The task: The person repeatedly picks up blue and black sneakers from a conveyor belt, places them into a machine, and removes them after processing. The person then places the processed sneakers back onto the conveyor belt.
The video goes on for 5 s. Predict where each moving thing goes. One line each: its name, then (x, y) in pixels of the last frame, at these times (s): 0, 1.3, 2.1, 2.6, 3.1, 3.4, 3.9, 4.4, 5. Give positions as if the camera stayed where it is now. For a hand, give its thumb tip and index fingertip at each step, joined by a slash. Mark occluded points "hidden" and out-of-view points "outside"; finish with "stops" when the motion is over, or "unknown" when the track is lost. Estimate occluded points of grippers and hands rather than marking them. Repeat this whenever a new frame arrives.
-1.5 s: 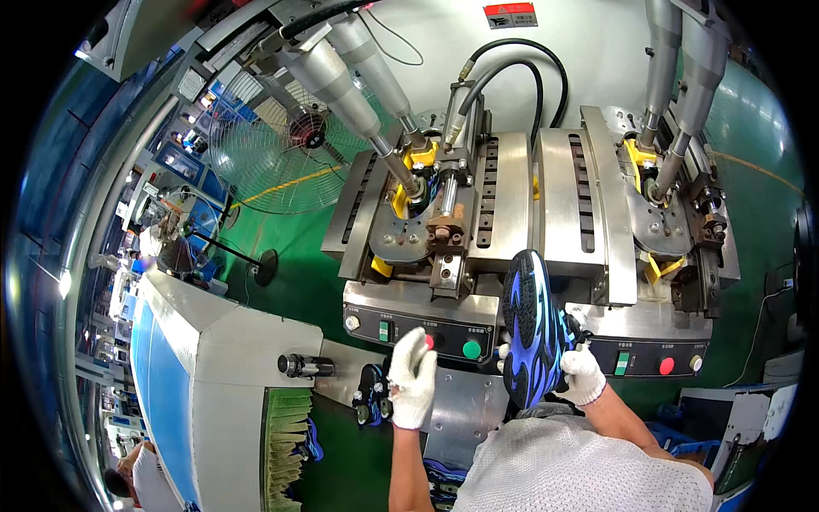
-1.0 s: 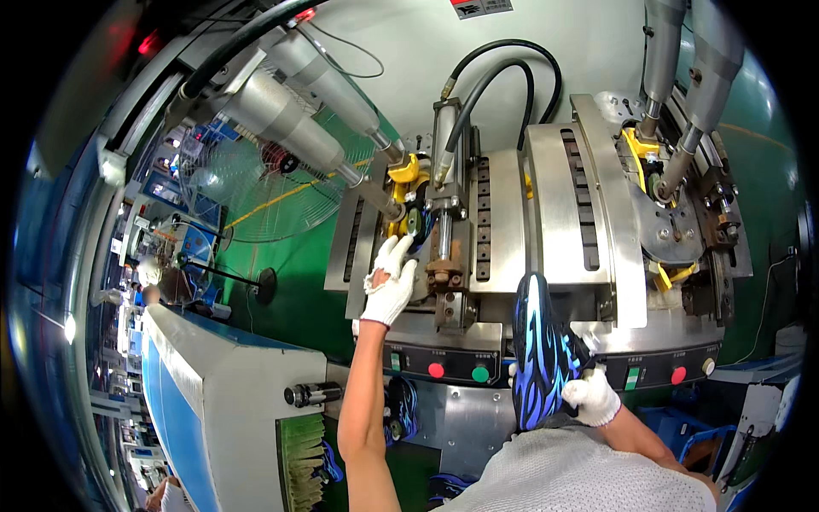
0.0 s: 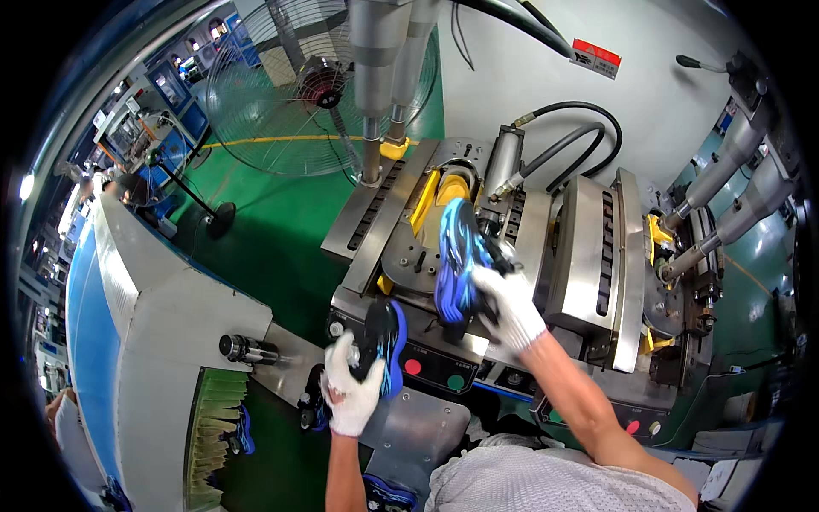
blue and black sneaker: (463, 262) (440, 234) hidden hidden hidden hidden hidden hidden hidden
blue and black sneaker: (381, 348) (392, 460) stops
blue and black sneaker: (241, 433) (241, 433) (242, 421) (304, 457) (461, 474) (611, 427) (656, 443) (670, 323) (644, 255)
blue and black sneaker: (659, 281) (659, 281) (659, 281) (659, 281) (659, 281) (659, 281) (619, 284) (614, 357) (423, 425)
left hand: (384, 361)/(356, 331) outside (254, 424)/(235, 418) (304, 458)/(294, 456) (457, 469)/(438, 425) (590, 399)/(596, 356) (623, 287)/(609, 268) (592, 375)/(591, 337) (439, 433)/(408, 436)
right hand: (484, 272)/(484, 257) (462, 372)/(458, 336) (549, 456)/(566, 429) (464, 469)/(476, 445) (482, 485)/(465, 456) (599, 461)/(590, 424) (629, 476)/(638, 451) (672, 336)/(667, 331) (630, 260)/(638, 257)

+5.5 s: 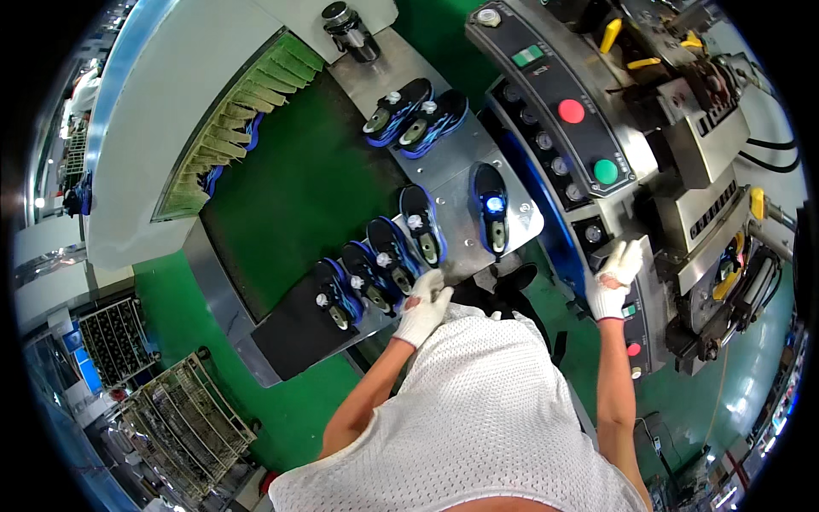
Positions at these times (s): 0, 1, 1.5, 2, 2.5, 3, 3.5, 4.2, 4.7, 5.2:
blue and black sneaker: (422, 224) (422, 224) (422, 224) (422, 224) (422, 224) (422, 224) (422, 224) (358, 185) (379, 83) (371, 90)
blue and black sneaker: (490, 209) (490, 209) (485, 197) (553, 322) (539, 508) outside hidden hidden hidden hidden
blue and black sneaker: (394, 253) (394, 253) (385, 242) (510, 269) (578, 486) outside outside hidden hidden hidden
blue and black sneaker: hidden hidden hidden hidden hidden hidden (251, 136) (251, 136) (251, 136) (261, 150)
left hand: (448, 290)/(438, 272) (390, 266)/(361, 247) (384, 244)/(368, 255) (485, 280)/(473, 240) (557, 472)/(583, 460) (556, 493)/(574, 490) (385, 229)/(369, 210) (357, 190)/(345, 176) (379, 95)/(375, 75) (265, 144)/(253, 153)
right hand: (600, 265)/(626, 240) (500, 291)/(524, 274) (471, 215)/(497, 201) (536, 329)/(526, 319) (523, 497)/(520, 492) outside (551, 374)/(566, 361) (538, 342)/(554, 335) (554, 331)/(567, 324) (535, 328)/(546, 317)

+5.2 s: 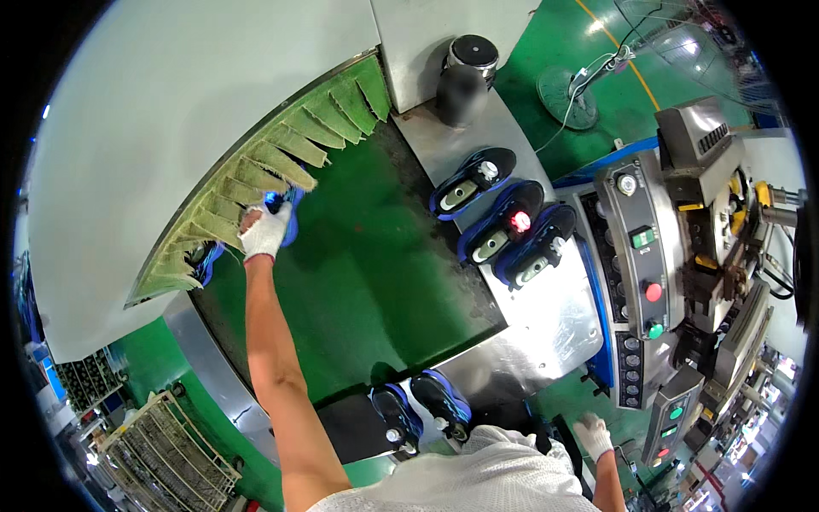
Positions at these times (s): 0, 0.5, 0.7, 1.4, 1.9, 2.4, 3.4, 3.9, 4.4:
blue and black sneaker: hidden (737, 207) (737, 207) (732, 198) (760, 218) (538, 332) (487, 347) (474, 380) (474, 380)
blue and black sneaker: (280, 215) (508, 380) (586, 420) (723, 400) (703, 370) (707, 188) (740, 205) (740, 205) hidden
left hand: (286, 208)/(265, 215) (480, 398)/(469, 364) (587, 437)/(578, 357) (722, 205)/(726, 171) (755, 218)/(758, 178) (538, 345)/(517, 337) (500, 351)/(488, 347) (408, 348)/(384, 334) (195, 267)/(187, 271)
right hand: (577, 426)/(583, 414) (561, 386)/(551, 358) (619, 396)/(589, 376) (719, 428)/(720, 387) (698, 394)/(693, 370) (710, 177)/(710, 177) (674, 283)/(703, 251) (630, 356)/(659, 328) (605, 401)/(623, 385)

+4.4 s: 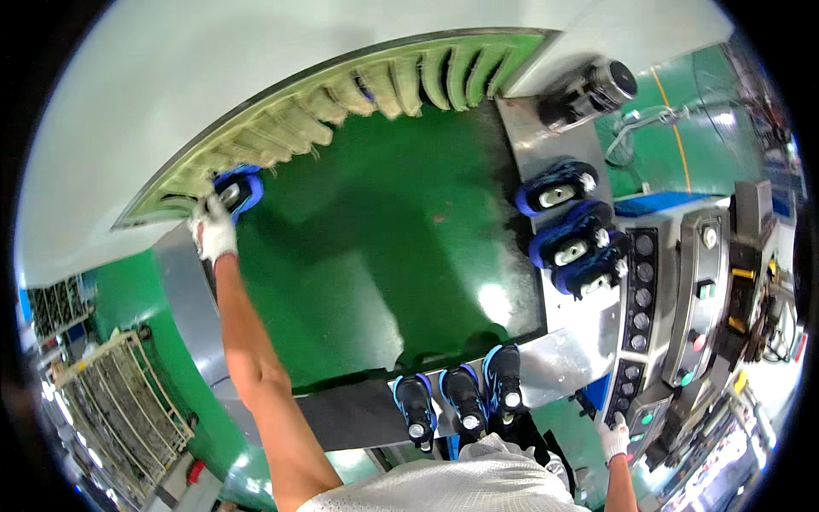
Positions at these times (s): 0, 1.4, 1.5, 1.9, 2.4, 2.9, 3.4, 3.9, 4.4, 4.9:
blue and black sneaker: hidden (707, 419) (707, 419) (696, 393) (707, 436) (579, 369) (587, 377) (615, 439) (590, 376) (582, 343)
blue and black sneaker: (234, 193) (659, 498) (656, 501) (645, 504) (705, 444) (701, 395) (718, 431) (718, 431) hidden hidden
left hand: (211, 201)/(198, 204) (700, 429)/(714, 409) (701, 424)/(714, 403) (697, 393)/(706, 377) (700, 431)/(715, 416) (565, 373)/(566, 353) (583, 369)/(584, 357) (635, 392)/(613, 398) (581, 377)/(580, 370) (567, 351)/(564, 331)
right hand: (602, 423)/(618, 410) (641, 498)/(646, 486) (640, 500)/(645, 489) (624, 507)/(631, 497) (700, 438)/(695, 432) (700, 382)/(697, 387) (632, 398)/(653, 389) (603, 464)/(618, 425) (568, 440)/(592, 410) (557, 459)/(568, 450)

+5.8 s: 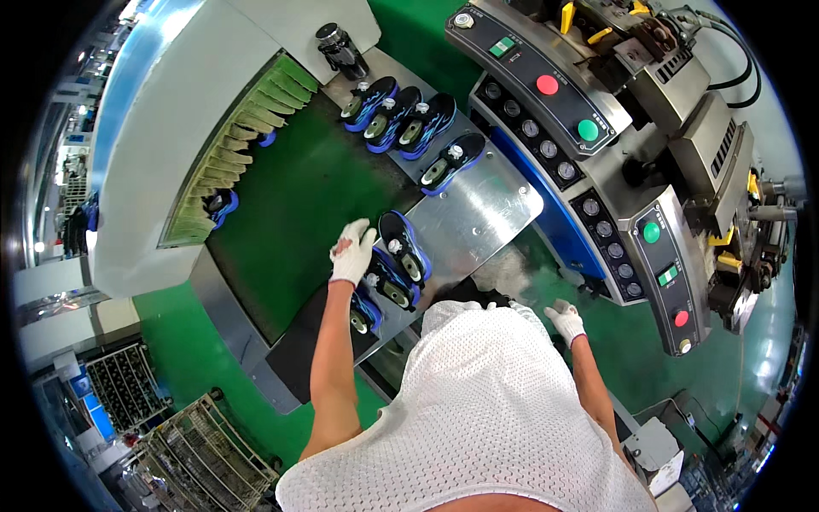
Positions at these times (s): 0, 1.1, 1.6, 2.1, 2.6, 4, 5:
blue and black sneaker: hidden hidden hidden hidden hidden (636, 24) (521, 90)
blue and black sneaker: (221, 206) (221, 206) (221, 206) (221, 206) (234, 205) (683, 191) outside
left hand: (371, 233)/(364, 223) (409, 338)/(390, 327) (428, 341)/(415, 331) (343, 270)/(340, 264) (232, 211)/(220, 207) (599, 37)/(593, 11) (504, 114)/(483, 84)
right hand: (545, 311)/(559, 301) (483, 345)/(482, 338) (491, 346)/(492, 349) (504, 318)/(507, 316) (576, 371)/(584, 369) (661, 243)/(643, 210) (610, 13)/(606, 10)

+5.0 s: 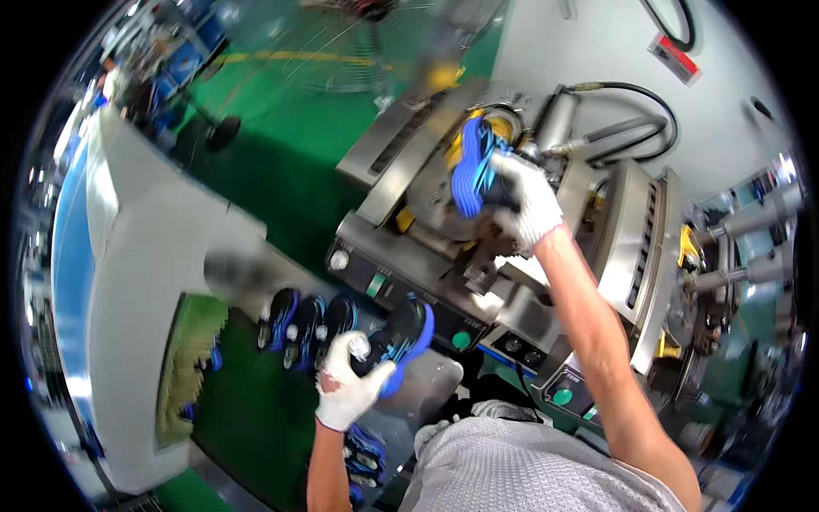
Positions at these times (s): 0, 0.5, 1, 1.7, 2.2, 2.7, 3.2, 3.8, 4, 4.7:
blue and black sneaker: (399, 343) (393, 424) (391, 416) (388, 425) stops
blue and black sneaker: (484, 169) (511, 149) (409, 282) (409, 282) hidden hidden hidden hidden hidden hidden
blue and black sneaker: (305, 333) (305, 333) (305, 333) (305, 333) (305, 333) (305, 333) (322, 317) (96, 322) (84, 277) (81, 269)
blue and black sneaker: (335, 326) (335, 326) (335, 326) (335, 326) (335, 326) (335, 326) (356, 322) (127, 273) (96, 253) (79, 246)
left hand: (390, 366)/(364, 340) (413, 432)/(387, 431) (409, 421)/(385, 418) (395, 456)/(376, 440) (399, 452)/(383, 437) (298, 363)/(276, 341) (333, 339)/(313, 327) (109, 343)/(111, 339) (72, 273)/(72, 272) (225, 416)/(209, 407)
right hand: (493, 167)/(489, 154) (506, 131)/(515, 134) (461, 250)/(485, 197) (438, 430)/(453, 400) (454, 436)/(471, 416) (346, 335)/(374, 308) (356, 335)/(374, 334) (139, 295)/(150, 275) (70, 266)/(83, 233) (284, 367)/(274, 339)

